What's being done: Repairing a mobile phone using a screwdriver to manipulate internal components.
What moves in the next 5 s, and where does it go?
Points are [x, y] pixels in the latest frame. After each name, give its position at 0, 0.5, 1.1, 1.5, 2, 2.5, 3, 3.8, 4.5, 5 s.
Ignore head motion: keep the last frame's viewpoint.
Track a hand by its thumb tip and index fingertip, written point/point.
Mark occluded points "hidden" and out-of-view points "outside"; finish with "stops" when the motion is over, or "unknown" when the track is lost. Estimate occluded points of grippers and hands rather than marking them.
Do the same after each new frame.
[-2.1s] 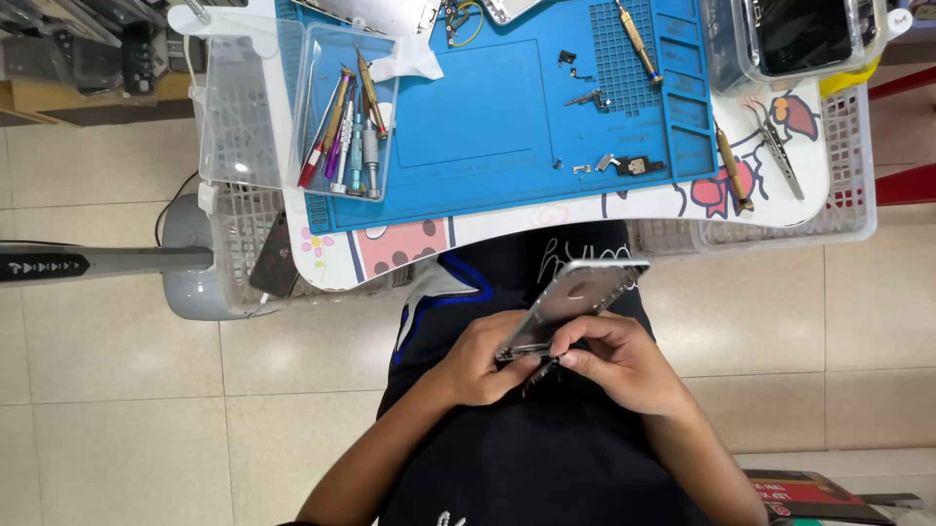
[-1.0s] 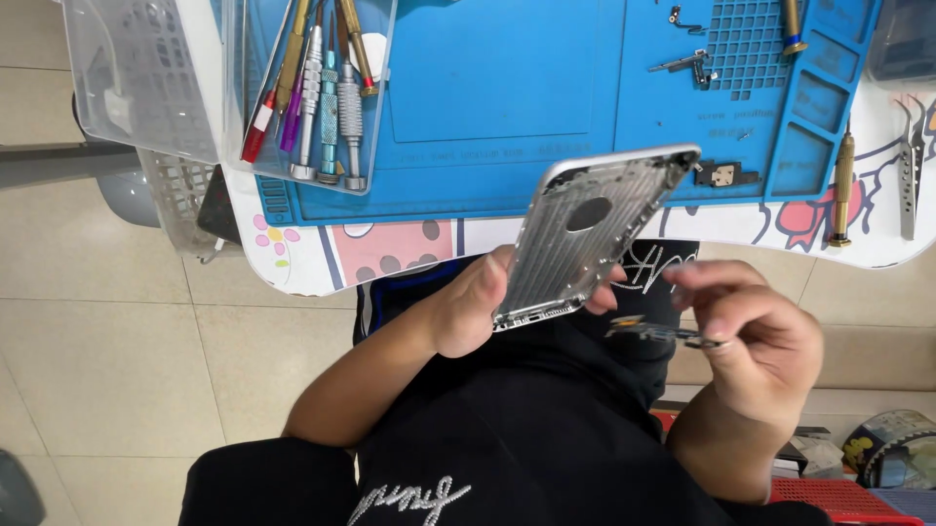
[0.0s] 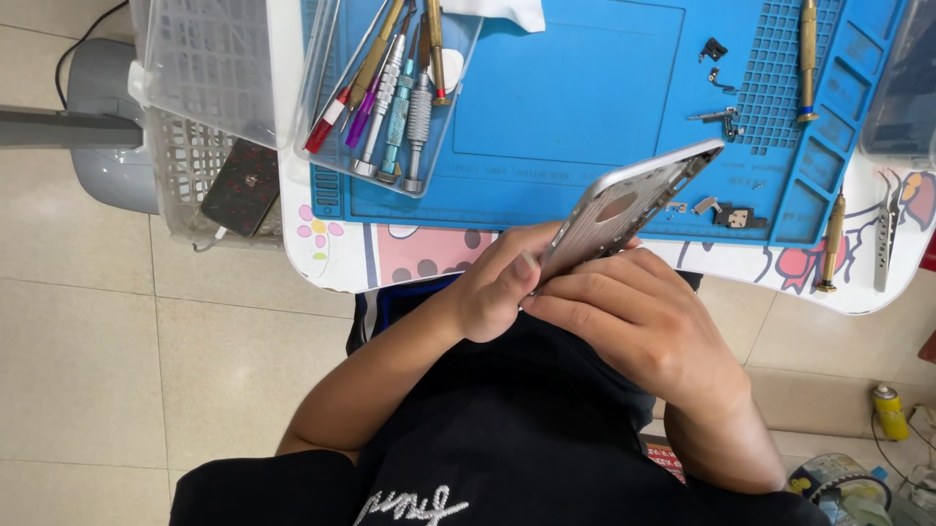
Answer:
silver phone back housing: [617, 213] [589, 187] [564, 179] [568, 178] [573, 172] [563, 169] [517, 202] [563, 89] [542, 65] [542, 65]
black charging port flex cable: hidden hidden hidden [559, 280] [562, 279] [562, 277] [553, 287] [565, 179] [551, 162] [551, 162]
left hand: [519, 268]/[619, 237] [500, 232]/[600, 225] [475, 199]/[579, 201] [476, 200]/[579, 200] [481, 195]/[581, 205] [472, 186]/[577, 183] [475, 237]/[541, 239] [542, 258]/[576, 310] [574, 256]/[570, 265] [555, 245]/[556, 254]
right hand: [561, 324]/[534, 300] [543, 310]/[518, 286] [520, 299]/[515, 285] [520, 298]/[510, 283] [522, 294]/[518, 286] [522, 294]/[517, 282] [509, 322]/[518, 290] [540, 195]/[540, 165] [664, 261]/[669, 254] [804, 250]/[828, 240]

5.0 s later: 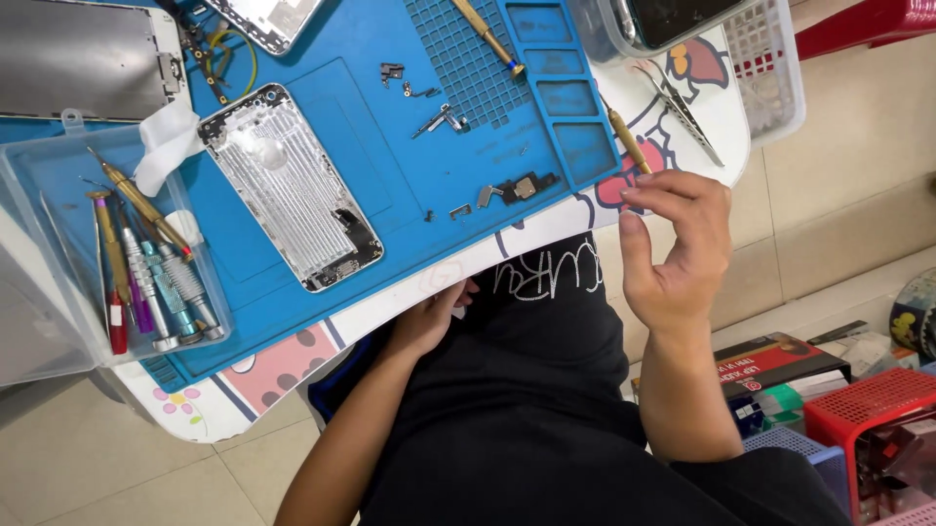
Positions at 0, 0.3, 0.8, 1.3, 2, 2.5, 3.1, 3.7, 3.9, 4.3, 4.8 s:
gold screwdriver with black ring: [630, 145] [630, 145] [630, 145] [641, 153] [614, 148] [568, 148] [564, 147] [566, 149] [591, 150] [628, 178] [619, 175]
right hand: [624, 208]/[632, 194] [605, 176]/[602, 157] [622, 211]/[663, 153] [647, 179]/[653, 144] [619, 176]/[604, 171] [541, 152]/[542, 146] [546, 154]/[540, 139] [545, 153]/[547, 146] [569, 149]/[567, 139] [628, 178]/[601, 164] [619, 174]/[596, 161]

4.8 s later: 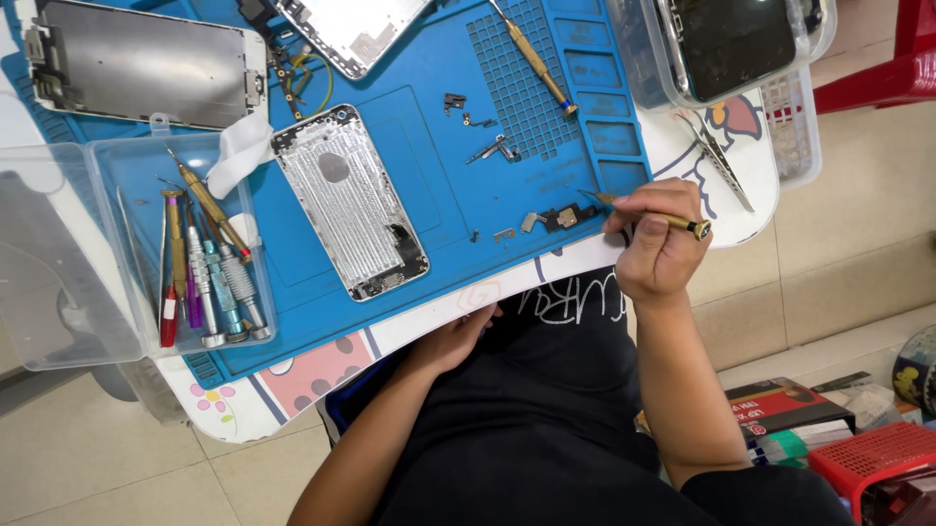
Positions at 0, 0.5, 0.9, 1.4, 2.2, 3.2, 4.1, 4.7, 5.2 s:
gold screwdriver with black ring: [652, 215] [668, 263] [521, 308] [474, 308] [470, 302] [482, 290] [474, 287] stops
left hand: [493, 301]/[497, 298] [522, 374]/[524, 362] [425, 362]/[398, 351] [418, 319]/[377, 301] [400, 331]/[380, 324] [396, 325]/[382, 319] [402, 329]/[388, 325] [406, 329]/[386, 319] [350, 398]/[344, 372]
right hand: [654, 215]/[629, 200] [696, 286]/[651, 238] [564, 319]/[508, 303] [504, 325]/[453, 305] [508, 310]/[457, 293] [512, 294]/[472, 286] [501, 291]/[463, 287] stops

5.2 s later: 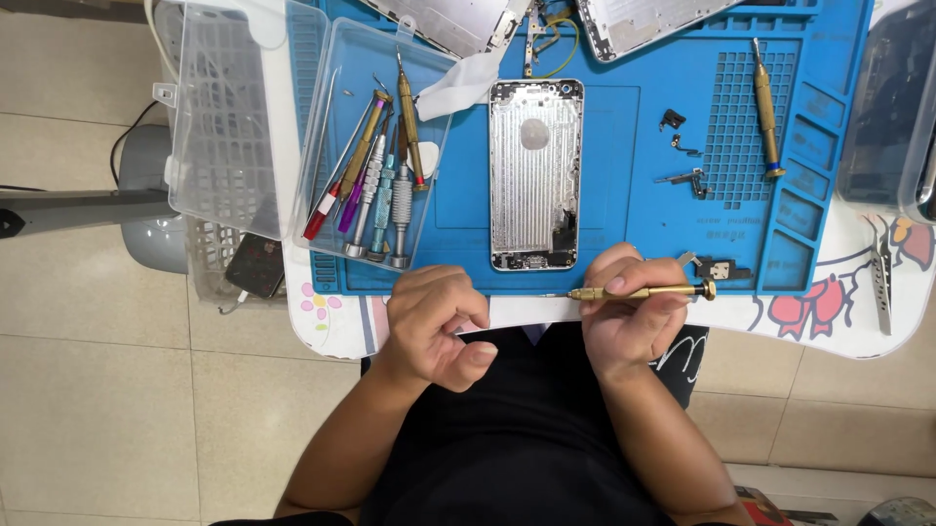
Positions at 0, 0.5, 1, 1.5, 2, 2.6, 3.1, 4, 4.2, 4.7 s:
gold screwdriver with black ring: [639, 292] [628, 276] [608, 264] [602, 263] [600, 262] [593, 265] [552, 260] [510, 262] [503, 263] [527, 265]
left hand: [497, 349]/[473, 321] [512, 302]/[515, 277] [525, 296]/[522, 252] [525, 297]/[519, 252] [525, 296]/[518, 251] [524, 296]/[517, 251] [517, 298]/[513, 255] stops
right hand: [678, 305]/[620, 286] [610, 282]/[606, 260] [585, 272]/[590, 247] [579, 272]/[586, 248] [578, 270]/[584, 246] [571, 271]/[579, 246] [524, 248]/[528, 242] [502, 276]/[528, 268] [507, 278]/[521, 265] [520, 285]/[561, 276]

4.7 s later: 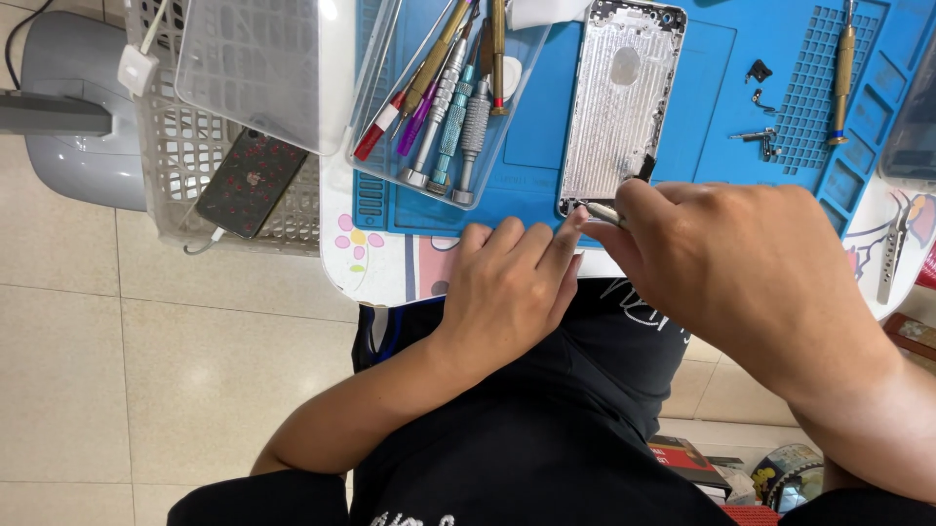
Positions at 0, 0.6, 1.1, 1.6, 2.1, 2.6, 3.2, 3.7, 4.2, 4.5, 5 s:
gold screwdriver with black ring: [614, 216] [696, 222] [789, 228] [863, 250] [846, 240] [835, 237] [843, 285] [692, 268] [695, 255] [705, 252] [695, 257]
left hand: [575, 257]/[584, 205] [576, 259]/[582, 205] [571, 262]/[590, 210] [572, 266]/[588, 224] [659, 250]/[692, 225] [652, 255]/[681, 233] [591, 272]/[596, 267] [599, 285]/[585, 264] [599, 266]/[594, 250] [599, 267]/[590, 253] [595, 262]/[577, 254]
right hand: [606, 237]/[652, 230] [611, 227]/[631, 225] [742, 232]/[775, 206] [876, 245]/[858, 242] [859, 237]/[832, 226] [845, 231]/[816, 224] [868, 288]/[825, 276] [713, 274]/[677, 257] [713, 261]/[671, 246] [733, 264]/[689, 242] [720, 270]/[679, 246]

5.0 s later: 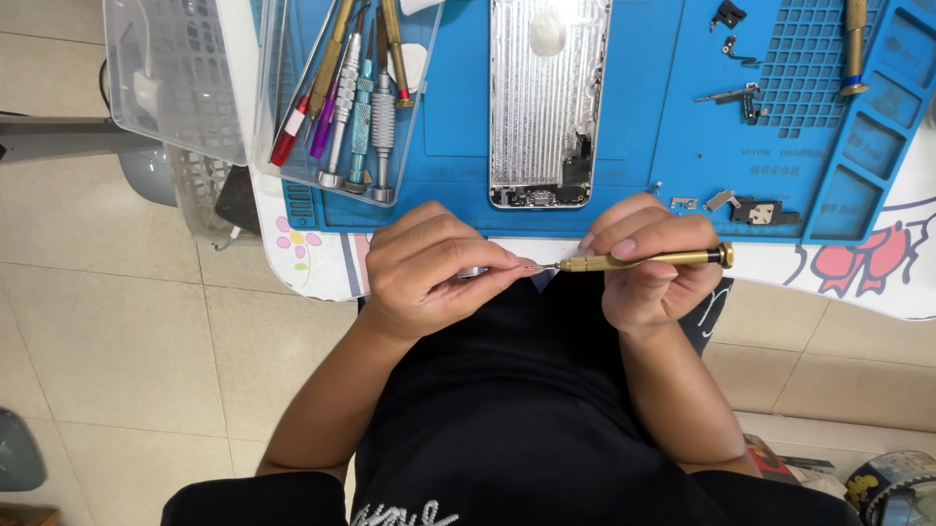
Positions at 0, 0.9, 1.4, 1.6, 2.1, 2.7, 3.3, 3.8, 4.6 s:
gold screwdriver with black ring: [643, 260] [635, 263] [636, 262] [636, 262] [637, 261] [637, 261] [636, 259] [636, 262] [647, 226]
left hand: [534, 265]/[506, 258] [537, 276]/[506, 263] [536, 276]/[508, 261] [535, 277]/[508, 263] [534, 272]/[513, 257] [531, 267]/[513, 259] [533, 267]/[512, 258] [529, 298]/[509, 248] [458, 252]/[480, 205]
right hand: [662, 277]/[633, 245] [646, 283]/[625, 250] [646, 280]/[626, 248] [647, 281]/[626, 248] [651, 280]/[627, 247] [652, 277]/[628, 244] [649, 274]/[628, 242] [653, 279]/[626, 245] [619, 224]/[641, 211]

